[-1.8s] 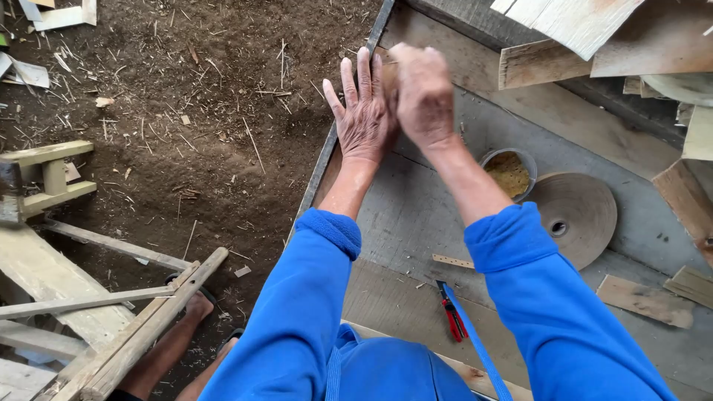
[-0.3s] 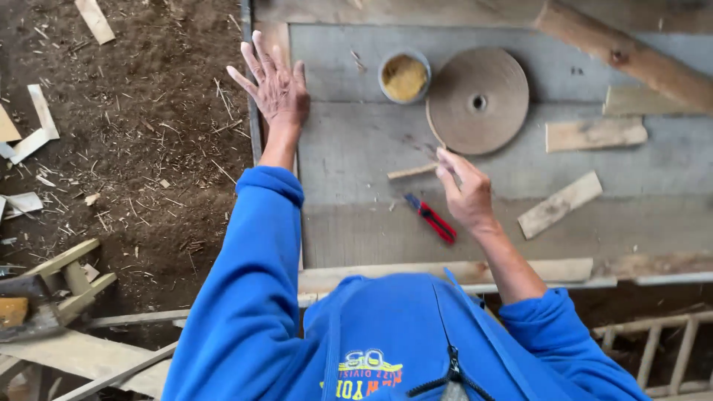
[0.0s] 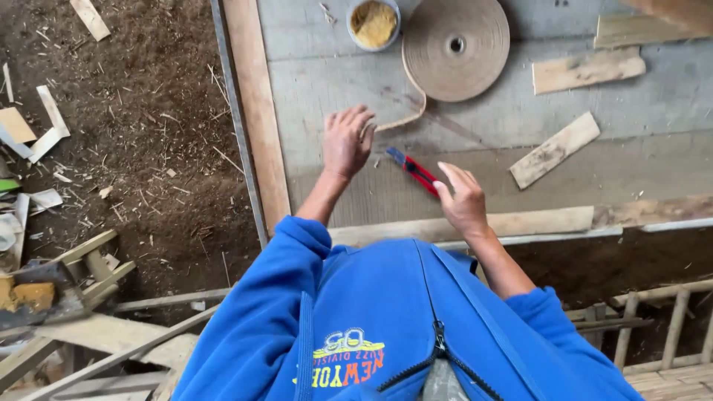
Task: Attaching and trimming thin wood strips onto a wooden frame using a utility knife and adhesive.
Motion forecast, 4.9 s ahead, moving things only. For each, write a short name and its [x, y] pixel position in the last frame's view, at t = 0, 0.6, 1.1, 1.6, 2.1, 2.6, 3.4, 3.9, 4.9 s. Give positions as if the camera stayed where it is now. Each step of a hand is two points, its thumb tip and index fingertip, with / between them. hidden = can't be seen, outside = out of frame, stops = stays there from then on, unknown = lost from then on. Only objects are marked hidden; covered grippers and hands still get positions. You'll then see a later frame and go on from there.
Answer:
red utility knife: [417, 172] [410, 165] [438, 160] [417, 138] [416, 138] [413, 140] [442, 153] stops
left hand: [377, 127]/[375, 115] [391, 134]/[393, 120] [388, 134]/[386, 130] [387, 132]/[378, 136] [395, 119]/[372, 130] [394, 120]/[373, 131] [389, 141]/[378, 133] [378, 149]/[369, 148] [378, 138]/[373, 141]
right hand: [436, 183]/[439, 163] [416, 181]/[416, 157] [436, 172]/[438, 155] [425, 154]/[424, 134] [424, 153]/[422, 132] [423, 156]/[423, 135] [452, 152]/[454, 136] [429, 146]/[426, 133] [402, 129]/[400, 112]

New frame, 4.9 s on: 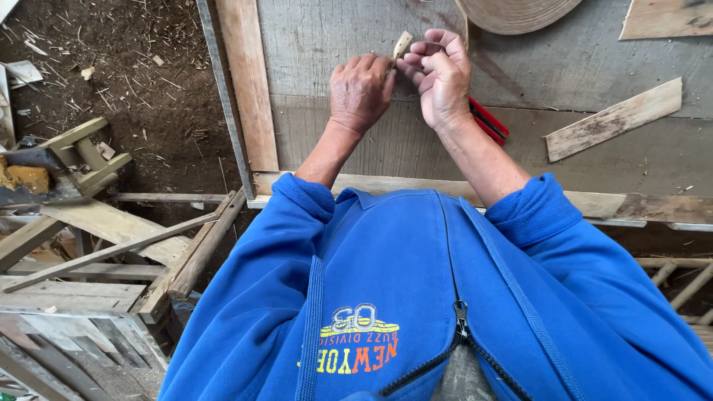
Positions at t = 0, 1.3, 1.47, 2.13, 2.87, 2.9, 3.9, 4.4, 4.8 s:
short piece of perforated brown tape: [401, 48] hidden hidden hidden hidden hidden hidden [315, 157] [276, 185]
left hand: [393, 68]/[386, 71] outside outside outside outside outside outside [230, 171]/[220, 159] [253, 158]/[260, 149]
right hand: [426, 63]/[428, 38] outside outside outside outside outside outside [329, 142]/[332, 142] [283, 169]/[285, 171]

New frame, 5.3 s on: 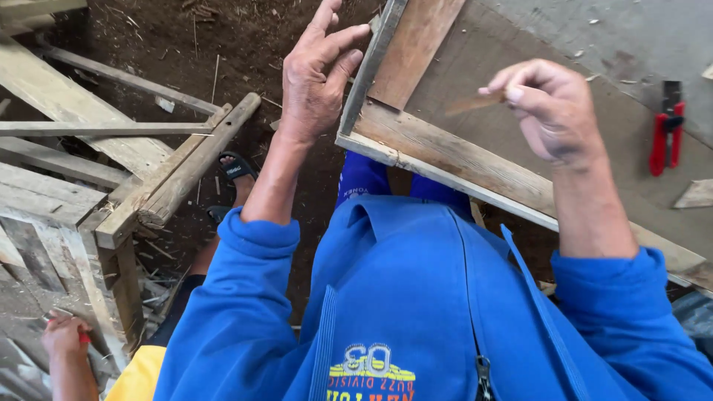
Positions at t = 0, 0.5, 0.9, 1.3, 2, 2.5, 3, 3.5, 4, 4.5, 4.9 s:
short piece of perforated brown tape: [477, 102] [479, 89] [479, 110] [399, 137] [383, 104] [392, 121] [385, 109] [382, 110] [381, 113] hidden hidden
left hand: [356, 53]/[364, 28] [338, 33]/[334, 8] [400, 116]/[369, 39] [360, 136]/[367, 124] [401, 154]/[387, 116] [382, 144]/[374, 119] [405, 153]/[394, 115] [403, 152]/[393, 116] [401, 152]/[390, 116] [379, 135]/[379, 116] [379, 90]/[357, 35]
right hand: [506, 94]/[509, 95] [510, 108]/[512, 102] [513, 109]/[513, 109] [416, 121]/[422, 128] [398, 80]/[402, 83] [402, 100]/[411, 104] [386, 83]/[398, 81] [381, 72]/[395, 82] [386, 101]/[380, 85] [400, 114]/[378, 86] [397, 120]/[383, 91]

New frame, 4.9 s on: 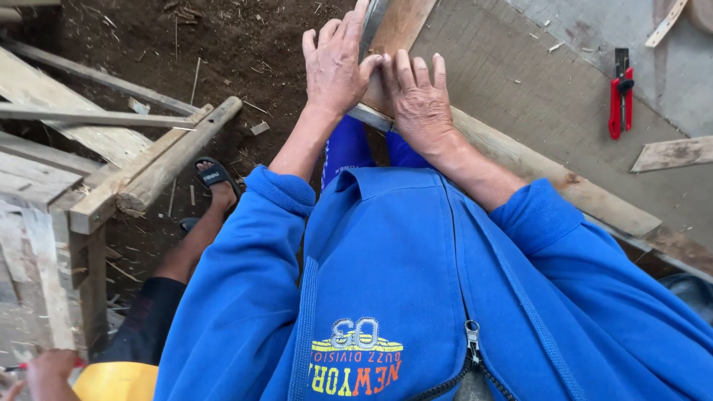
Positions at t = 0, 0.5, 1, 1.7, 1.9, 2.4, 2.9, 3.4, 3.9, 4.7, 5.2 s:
long pale wood strip with a knot: [524, 164] [524, 164] [524, 164] [529, 163] [535, 170] [541, 172] [528, 169] [547, 179] [552, 184] [532, 173] [524, 164]
left hand: [380, 59]/outside [378, 59]/outside [380, 66]/outside [516, 179]/[543, 168] [550, 191]/[580, 179] [581, 201]/[604, 192] [578, 195]/[596, 190] [601, 221]/[618, 202] [608, 223]/[625, 210] [598, 219]/[619, 206] [598, 212]/[611, 197]
right hand: [398, 86]/[386, 55] [400, 108]/[389, 90] [417, 130]/[406, 114] [621, 228]/[644, 224] [638, 237]/[663, 235] [659, 227]/[657, 224] [634, 223]/[648, 219] [626, 232]/[641, 226] [626, 234]/[639, 229] [639, 233]/[656, 225] [632, 226]/[647, 219]

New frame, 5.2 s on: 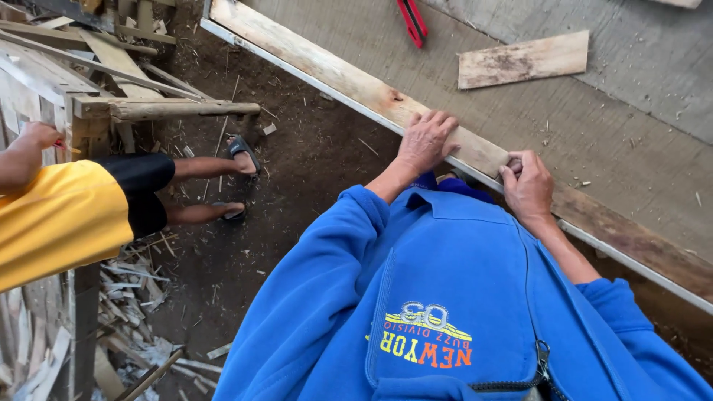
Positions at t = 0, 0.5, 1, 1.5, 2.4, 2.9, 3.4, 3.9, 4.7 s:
left hand: [456, 149]/[457, 124] [323, 48]/[302, 22] [296, 37]/[274, 13] [286, 24]/outside [314, 36]/[277, 11] [390, 87]/[391, 61] [322, 63]/[311, 41] [301, 56]/[297, 32] [288, 52]/[285, 32]
right hand: [500, 170]/[510, 156] [510, 166]/[515, 155] [502, 161]/[522, 148] [508, 157]/[529, 145] [508, 163]/[517, 151] [510, 167]/[519, 148] [510, 159]/[522, 150] stops

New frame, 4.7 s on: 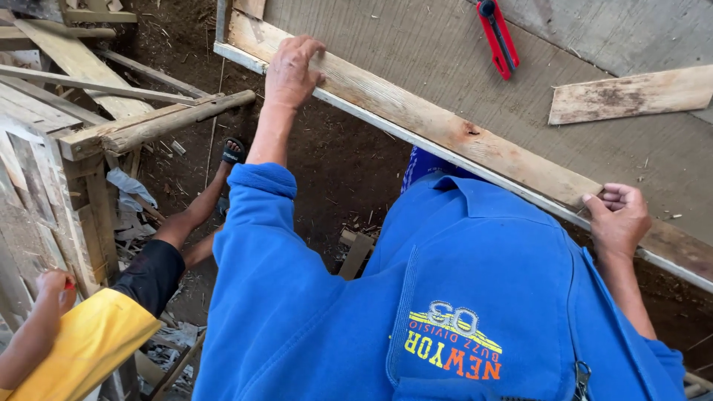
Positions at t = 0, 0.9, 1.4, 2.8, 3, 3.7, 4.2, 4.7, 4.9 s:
long pale wood strip with a knot: [432, 119] [413, 118] [434, 124] [435, 123] [415, 108] [443, 129] stops
left hand: [324, 75]/[322, 54] [331, 85]/[323, 57] [337, 88]/[331, 63] [237, 16]/outside [243, 10]/outside [253, 0]/outside [255, 8]/outside stops
right hand: [588, 194]/[607, 188] [589, 196]/[599, 193] [597, 203]/[607, 198] [477, 138]/[477, 121] [409, 105]/[406, 88] [369, 88]/[367, 75] [362, 85]/[355, 70] [363, 94]/[358, 70] [363, 95]/[358, 70]

